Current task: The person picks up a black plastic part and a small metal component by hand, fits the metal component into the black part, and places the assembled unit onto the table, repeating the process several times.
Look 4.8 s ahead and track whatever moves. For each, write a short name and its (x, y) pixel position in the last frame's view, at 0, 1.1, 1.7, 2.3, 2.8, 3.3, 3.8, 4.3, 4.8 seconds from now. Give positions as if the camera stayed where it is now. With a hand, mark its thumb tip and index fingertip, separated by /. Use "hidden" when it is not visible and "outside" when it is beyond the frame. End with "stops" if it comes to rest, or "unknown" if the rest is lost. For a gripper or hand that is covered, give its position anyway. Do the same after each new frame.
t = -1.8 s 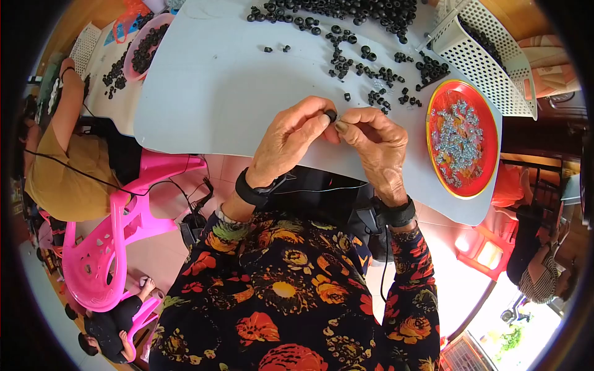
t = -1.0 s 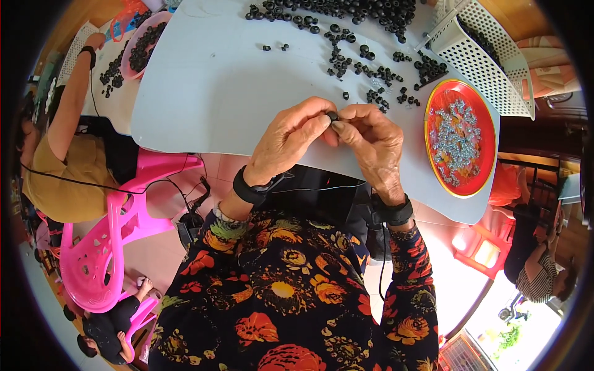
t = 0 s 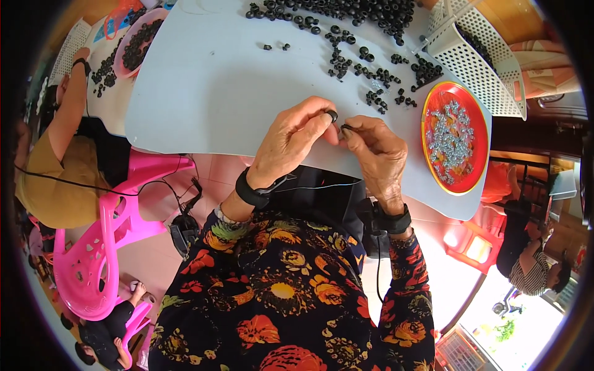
round black plastic cap: (331, 116) (342, 126) (346, 138) (350, 135) (348, 129) hidden hidden hidden hidden
small black plastic plug: (345, 128) (346, 133) (350, 141) (352, 137) hidden hidden hidden hidden hidden
left hand: (327, 115)/(333, 117) (340, 125)/(343, 127) (344, 134)/(354, 135) (348, 140)/(354, 139) (340, 125)/(348, 133) (343, 125)/(351, 135) (337, 123)/(345, 127) (338, 125)/(346, 128) (341, 133)/(346, 134)
right hand: (346, 134)/(348, 123) (345, 142)/(351, 132) (348, 149)/(348, 133) (349, 145)/(353, 135) (348, 134)/(346, 121) (351, 132)/(348, 126) (423, 98)/(418, 93) (441, 100)/(439, 97) (412, 110)/(409, 102)

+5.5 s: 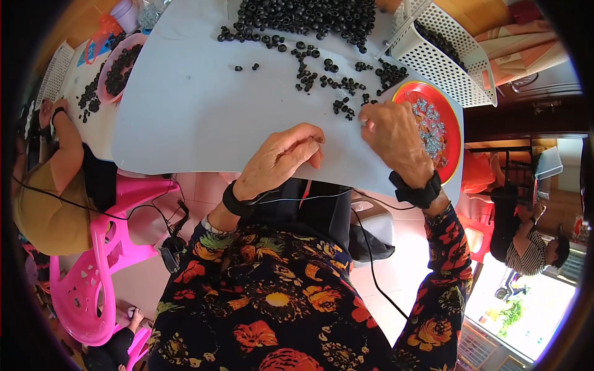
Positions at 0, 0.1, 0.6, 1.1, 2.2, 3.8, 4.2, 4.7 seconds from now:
round black plastic cap: hidden hidden (340, 70) (322, 121) (315, 132) (317, 139) (320, 142) (315, 134)
small silver metal component: hidden (353, 130) (350, 137) hidden (339, 134) hidden hidden hidden
small black plastic plug: hidden hidden hidden hidden hidden hidden (332, 70) (339, 136)
left hand: (314, 144)/(320, 146) (315, 144)/(321, 146) (317, 152)/(325, 152) (312, 123)/(329, 124) (313, 134)/(319, 133) (313, 139)/(318, 141) (316, 144)/(321, 148) (313, 133)/(317, 137)
right hand: (374, 124)/(369, 120) (363, 131)/(360, 127) (345, 74)/(344, 64) (324, 132)/(325, 110) (345, 142)/(344, 132) (355, 90)/(351, 85) (337, 72)/(332, 65) (341, 138)/(343, 129)

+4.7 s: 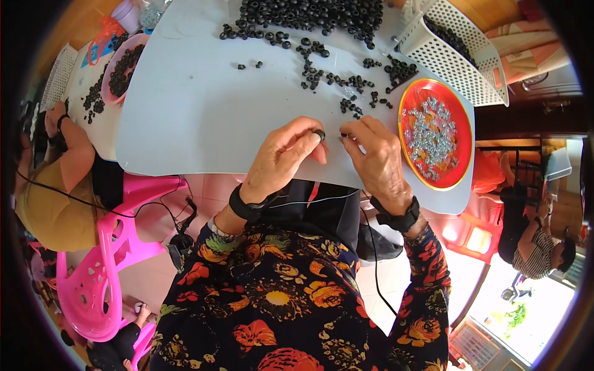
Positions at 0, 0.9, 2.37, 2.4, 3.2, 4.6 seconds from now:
round black plastic cap: (319, 134) (316, 133) (322, 142) (322, 142) (328, 157) hidden
small black plastic plug: (344, 135) (336, 134) (329, 146) (329, 146) (331, 158) hidden
left hand: (316, 134)/(322, 137) (314, 132)/(320, 133) (320, 140)/(323, 140) (321, 140)/(324, 141) (323, 153)/(327, 152) (324, 145)/(332, 146)
right hand: (346, 138)/(348, 129) (340, 143)/(337, 129) (329, 154)/(332, 143) (329, 155)/(332, 143) (325, 167)/(325, 150) (461, 55)/(456, 48)

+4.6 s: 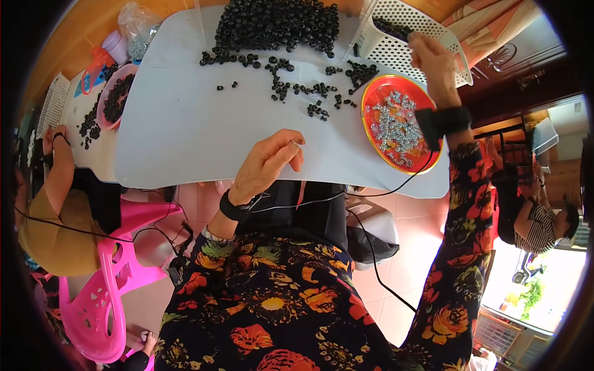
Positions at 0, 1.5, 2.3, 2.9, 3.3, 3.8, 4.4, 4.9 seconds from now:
left hand: (294, 146)/(302, 148) (290, 148)/(298, 149) (270, 143)/(278, 145) (280, 144)/(284, 146) (288, 147)/(294, 148) stops
right hand: (409, 43)/(405, 39) (346, 91)/(341, 85) (333, 180)/(331, 169) (400, 132)/(395, 122) (400, 122)/(394, 113) (393, 124)/(385, 115) (408, 113)/(399, 104) (403, 110)/(393, 101)

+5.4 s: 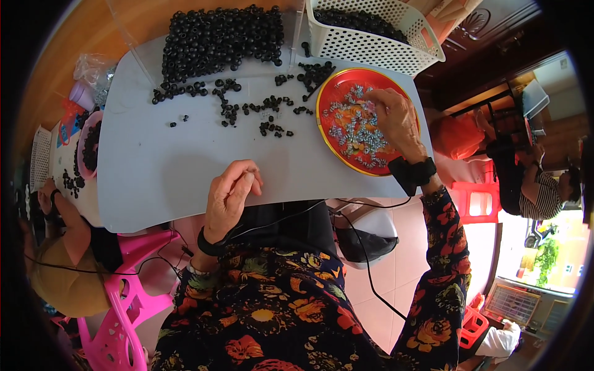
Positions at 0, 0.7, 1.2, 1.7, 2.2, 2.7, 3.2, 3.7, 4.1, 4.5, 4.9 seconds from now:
round black plastic cap: hidden hidden hidden hidden hidden (232, 142) (231, 167) (232, 166) (235, 167) (225, 167) (228, 172)
left hand: (249, 174)/(256, 170) (253, 177)/(261, 174) (245, 179)/(254, 176) (233, 179)/(238, 174) (235, 181)/(240, 175) (215, 168)/(223, 161) (227, 170)/(230, 167) (225, 168)/(232, 166) (227, 169)/(236, 168) (218, 167)/(230, 163) (225, 174)/(231, 172)
right hand: (378, 101)/(370, 94) (353, 92)/(351, 87) (272, 148)/(265, 140) (261, 119)/(256, 110) (247, 87)/(249, 78) (240, 150)/(228, 134) (239, 178)/(231, 162) (241, 176)/(231, 160) (241, 177)/(233, 162) (237, 179)/(230, 162) (242, 174)/(235, 161)

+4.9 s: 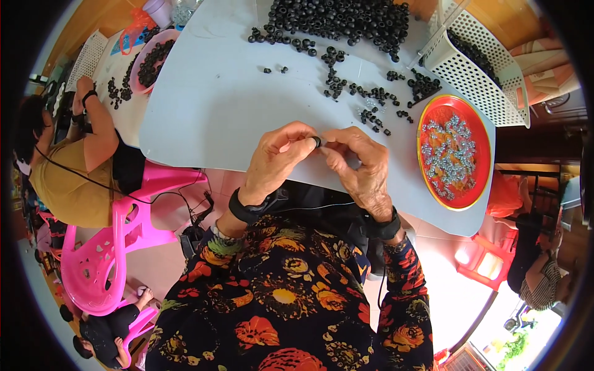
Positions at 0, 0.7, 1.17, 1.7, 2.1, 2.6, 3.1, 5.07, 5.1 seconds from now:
small black plastic plug: hidden hidden hidden hidden hidden (336, 85) (336, 117) (334, 140) (334, 140)
left hand: (313, 143)/(317, 144) (313, 144)/(319, 142) (310, 137)/(318, 138) (313, 141)/(319, 142) (315, 139)/(320, 141) (316, 145)/(323, 147) (314, 140)/(320, 142) (320, 137)/(327, 137) (320, 137)/(327, 137)
right hand: (331, 151)/(331, 135) (358, 120)/(354, 108) (327, 149)/(325, 138) (324, 144)/(323, 136) (356, 96)/(353, 87) (337, 87)/(335, 82) (342, 119)/(337, 106) (337, 149)/(336, 134) (337, 149)/(336, 134)

